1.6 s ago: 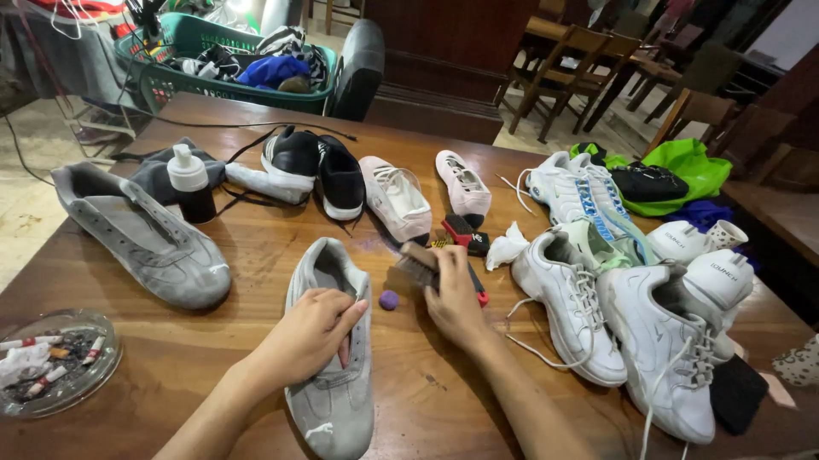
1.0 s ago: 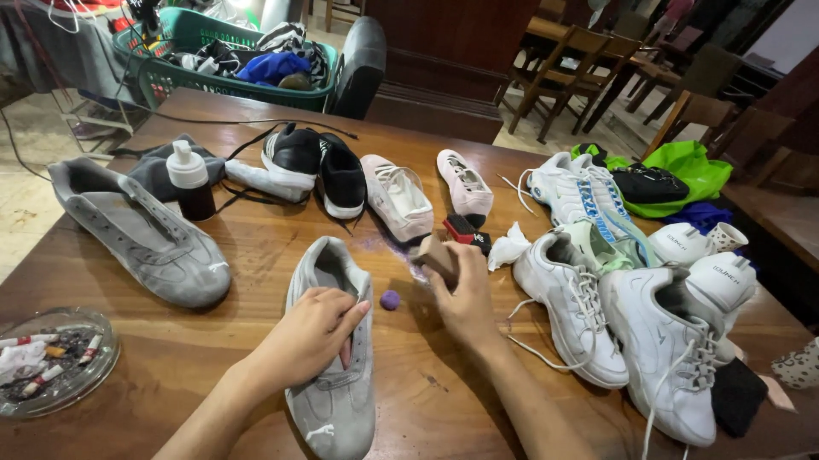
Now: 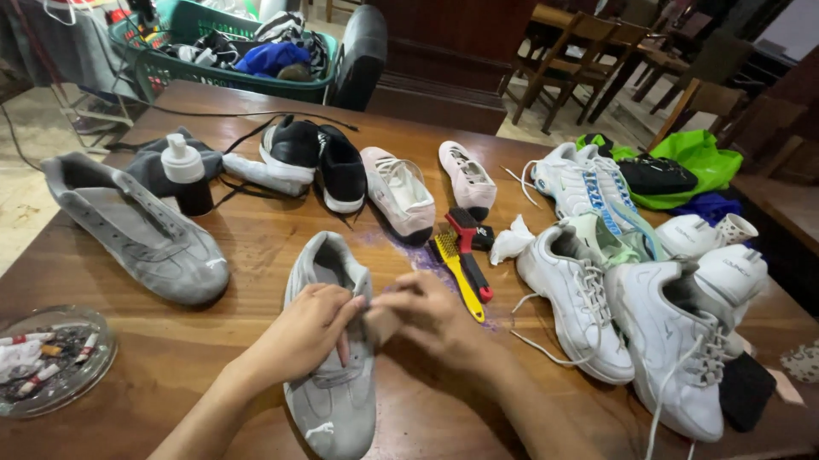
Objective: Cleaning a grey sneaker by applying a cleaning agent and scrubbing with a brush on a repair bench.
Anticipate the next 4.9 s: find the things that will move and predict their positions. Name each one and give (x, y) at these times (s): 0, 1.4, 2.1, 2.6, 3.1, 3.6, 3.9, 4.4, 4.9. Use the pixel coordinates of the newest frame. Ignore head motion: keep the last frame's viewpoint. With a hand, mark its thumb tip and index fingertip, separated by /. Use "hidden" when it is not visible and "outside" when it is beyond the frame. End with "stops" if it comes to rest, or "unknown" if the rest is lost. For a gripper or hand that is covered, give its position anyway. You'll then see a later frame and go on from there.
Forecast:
wooden block brush: (381, 325) (376, 344) (388, 324) (362, 361) (392, 308) (420, 273) (423, 261) (414, 280) (414, 280)
small purple cleaning eraser: (389, 295) (389, 295) (389, 295) (389, 295) (389, 295) (389, 295) (407, 288) (420, 283) (415, 296)
right hand: (388, 333)/(372, 311) (386, 342)/(367, 327) (402, 326)/(382, 304) (376, 359)/(357, 342) (403, 319)/(391, 289) (424, 290)/(428, 250) (429, 280)/(429, 255) (417, 293)/(419, 278) (403, 306)/(404, 297)

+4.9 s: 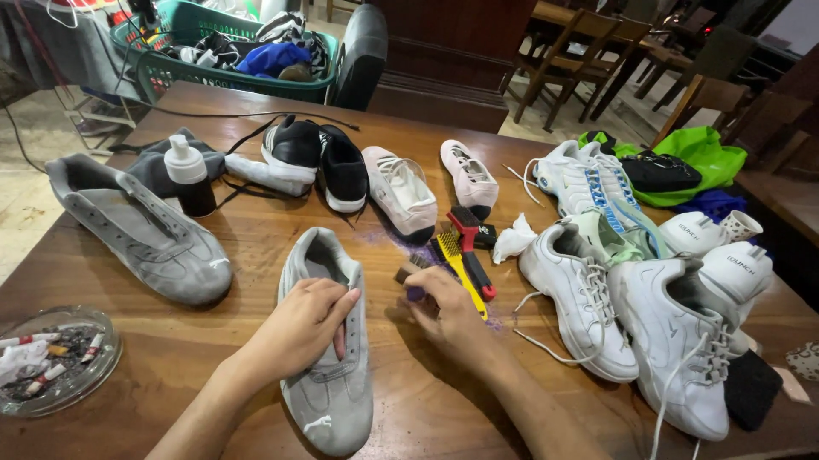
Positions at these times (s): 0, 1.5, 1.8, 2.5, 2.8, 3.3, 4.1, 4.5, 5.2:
grey suede sneaker: (325, 341) (325, 326) (325, 326) (313, 321) (318, 320) stops
small purple cleaning eraser: (415, 293) (370, 316) (355, 324) (366, 319) (376, 308) (378, 307) (364, 325) (377, 318) (377, 316)
left hand: (361, 292)/(334, 332) (355, 297)/(337, 310) (356, 293)/(344, 312) (324, 280)/(308, 250) (339, 285)/(317, 279) (378, 329)/(320, 290) (363, 334)/(345, 312) (364, 331)/(341, 315) (366, 328)/(341, 316)
right hand: (404, 303)/(405, 294) (378, 327)/(376, 312) (363, 333)/(359, 319) (376, 331)/(374, 309) (385, 317)/(383, 298) (383, 315)/(380, 299) (371, 337)/(368, 314) (378, 331)/(379, 317) (386, 328)/(381, 307)

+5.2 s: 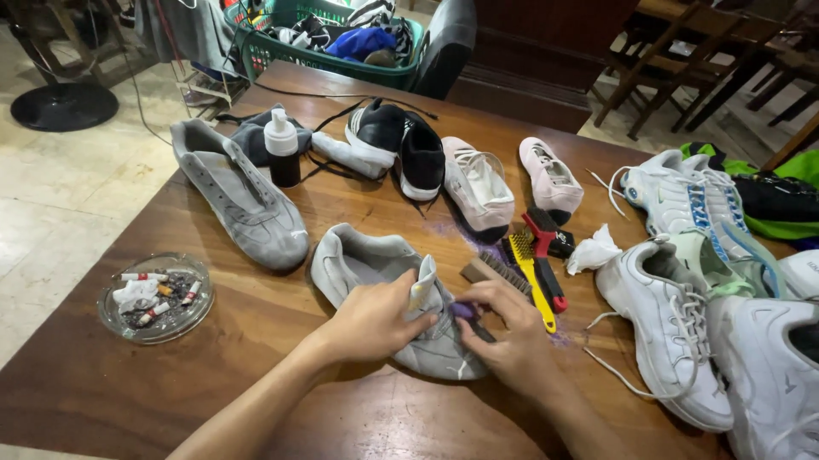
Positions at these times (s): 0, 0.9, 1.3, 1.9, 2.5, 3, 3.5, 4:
small purple cleaning eraser: (463, 309) (438, 325) (435, 326) (446, 321) (452, 328) (469, 313) (450, 329) (453, 330)
left hand: (435, 318)/(411, 302) (432, 299)/(414, 291) (435, 298)/(415, 291) (435, 309)/(414, 298) (438, 314)/(423, 306) (442, 326)/(425, 317) (437, 328)/(427, 313) (436, 330)/(428, 312)
right hand: (458, 322)/(455, 300) (439, 344)/(433, 329) (439, 340)/(437, 327) (443, 345)/(442, 335) (449, 351)/(451, 342) (470, 327)/(467, 319) (452, 350)/(450, 344) (453, 350)/(451, 344)

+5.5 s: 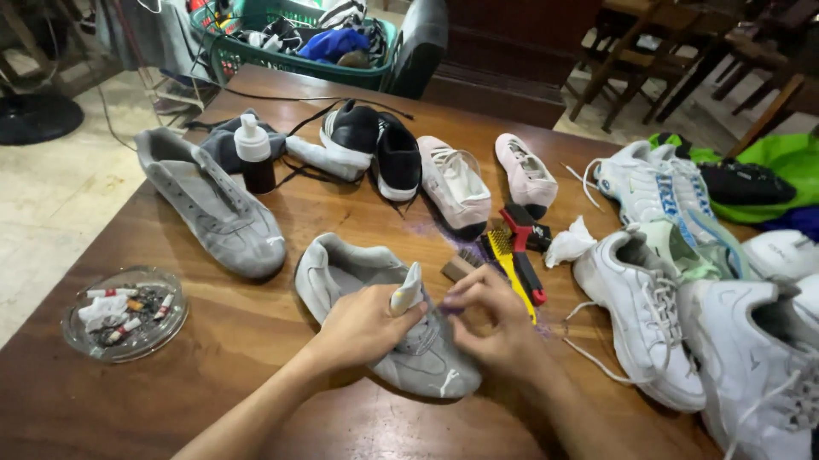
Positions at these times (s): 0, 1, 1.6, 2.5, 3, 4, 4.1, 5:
small purple cleaning eraser: (452, 307) (443, 324) (456, 308) (459, 292) (449, 298) stops
left hand: (428, 305)/(401, 325) (440, 306)/(402, 328) (428, 307)/(401, 327) (407, 281)/(390, 285) (407, 275)/(391, 276) (383, 293)/(386, 282) (386, 296)/(385, 280) (370, 312)/(386, 296)
right hand: (447, 320)/(444, 308) (444, 338)/(444, 333) (452, 323)/(450, 313) (450, 299)/(453, 290) (443, 306)/(441, 295) stops

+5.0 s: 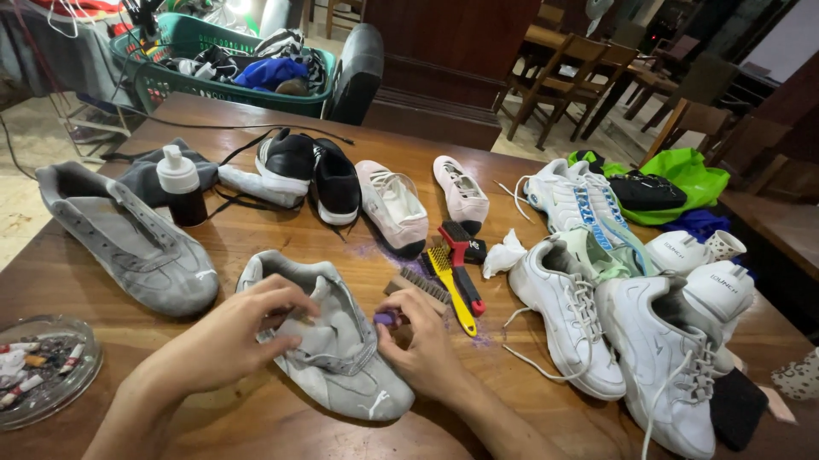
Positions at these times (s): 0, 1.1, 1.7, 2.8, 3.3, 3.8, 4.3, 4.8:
left hand: (304, 342)/(320, 324) (322, 318)/(316, 300) (334, 313)/(329, 306) (354, 305)/(332, 323) (359, 307)/(346, 324) (360, 311)/(349, 329) (356, 310)/(339, 327) (353, 304)/(333, 324)
right hand: (379, 326)/(377, 315) (381, 326)/(378, 315) (379, 326)/(377, 315) (380, 325)/(377, 311) (375, 335)/(368, 319) (377, 329)/(370, 313) (373, 343)/(366, 326) (380, 327)/(376, 316)

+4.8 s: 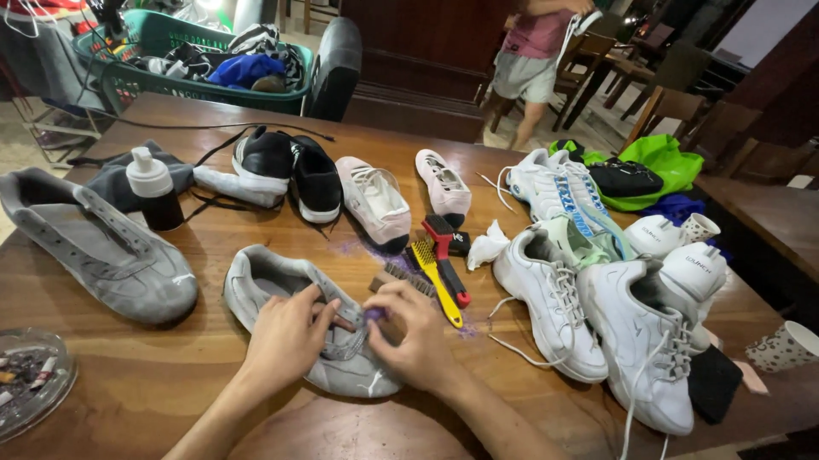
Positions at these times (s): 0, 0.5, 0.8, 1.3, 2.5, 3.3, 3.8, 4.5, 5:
small purple cleaning eraser: (375, 313) (368, 318) (366, 320) (366, 326) (373, 313) (358, 328) (367, 323) (359, 334) (370, 319)
right hand: (366, 324)/(361, 312) (359, 328)/(355, 319) (359, 329)/(355, 319) (359, 338)/(355, 324) (363, 320)/(360, 309) (353, 338)/(346, 327) (358, 334)/(354, 319) (354, 346)/(344, 331) (366, 332)/(359, 318)

